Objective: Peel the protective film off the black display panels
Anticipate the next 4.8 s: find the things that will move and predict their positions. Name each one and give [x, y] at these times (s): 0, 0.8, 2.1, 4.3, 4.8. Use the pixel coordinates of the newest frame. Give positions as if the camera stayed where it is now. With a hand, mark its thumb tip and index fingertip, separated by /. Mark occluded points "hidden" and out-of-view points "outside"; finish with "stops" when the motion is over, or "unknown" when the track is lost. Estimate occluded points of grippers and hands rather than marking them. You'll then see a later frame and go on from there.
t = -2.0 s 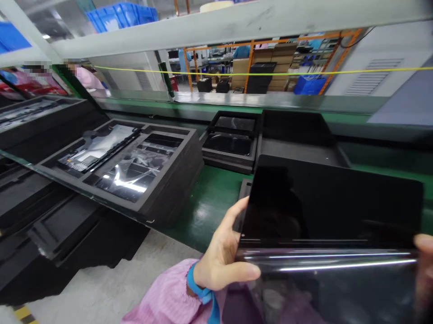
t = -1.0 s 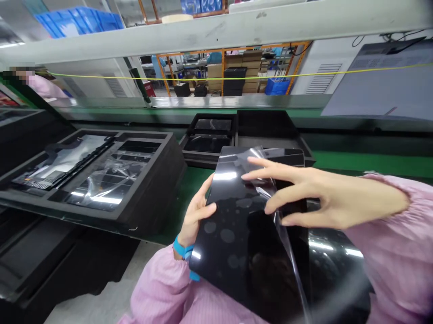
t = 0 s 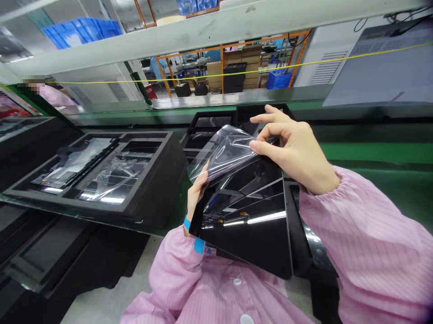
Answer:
black display panel: [244, 205] [267, 193] [244, 208] hidden hidden
clear protective film: [227, 155] [231, 146] [231, 157] hidden hidden
left hand: [209, 172]/[213, 170] [213, 166]/[205, 144] [215, 180]/[219, 172] [154, 166]/[157, 155] [136, 171]/[144, 165]
right hand: [255, 145]/[261, 152] [268, 138]/[277, 147] [252, 153]/[257, 160] unknown

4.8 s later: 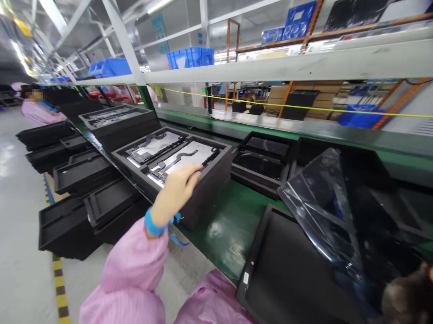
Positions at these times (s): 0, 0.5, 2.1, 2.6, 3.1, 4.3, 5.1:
black display panel: hidden [316, 249] [362, 282] [303, 282] hidden [317, 258] [373, 277]
clear protective film: hidden [316, 245] [366, 315] [270, 270] [293, 258] [306, 190] [361, 195]
left hand: [199, 175]/[204, 170] [289, 239]/[271, 195] [314, 298]/[291, 218] [248, 261]/[243, 216] unknown

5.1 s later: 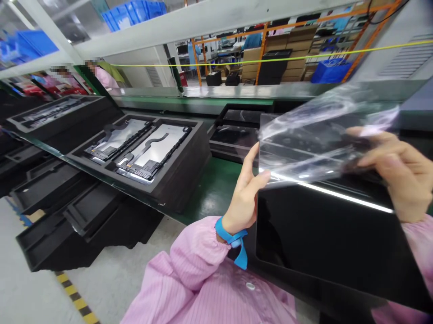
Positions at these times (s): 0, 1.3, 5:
black display panel: [332, 212] [301, 229] [333, 228]
clear protective film: [321, 140] [303, 231] [315, 160]
left hand: [270, 170]/[263, 141] [253, 197]/[245, 171] [276, 173]/[261, 153]
right hand: [378, 149]/[361, 157] [379, 204]/[386, 151] unknown

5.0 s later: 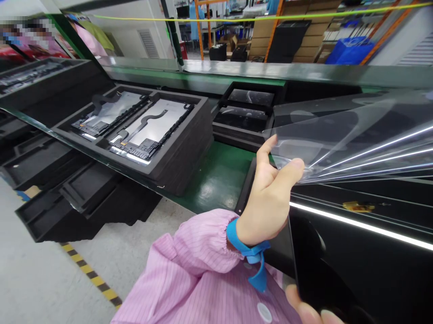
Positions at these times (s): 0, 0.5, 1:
black display panel: [369, 225] [351, 208] [312, 211]
clear protective film: [359, 144] [336, 137] [321, 175]
left hand: [301, 159]/[281, 134] [281, 154]/[264, 133] [286, 180]/[276, 161]

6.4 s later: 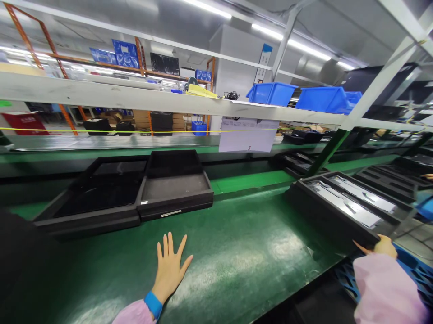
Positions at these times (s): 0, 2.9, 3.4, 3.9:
black foam tray with two panels: [299, 163] hidden hidden [288, 138]
left hand: [188, 254]/[185, 236] [260, 233]/[267, 214] [265, 233]/[267, 215] [259, 172]/[253, 173]

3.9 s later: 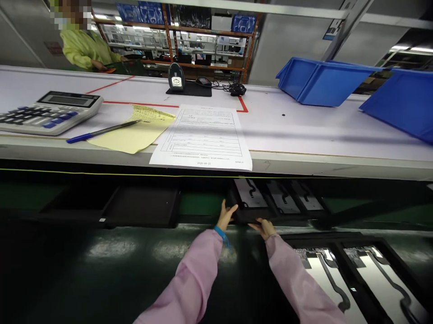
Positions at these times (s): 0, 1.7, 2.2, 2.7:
black foam tray with two panels: [265, 200] hidden outside outside
black foam tray with two panels: [310, 198] [255, 196] [212, 227] [144, 305]
right hand: [257, 210]/[255, 212] [233, 197]/[236, 198] [194, 258]/[201, 256] outside

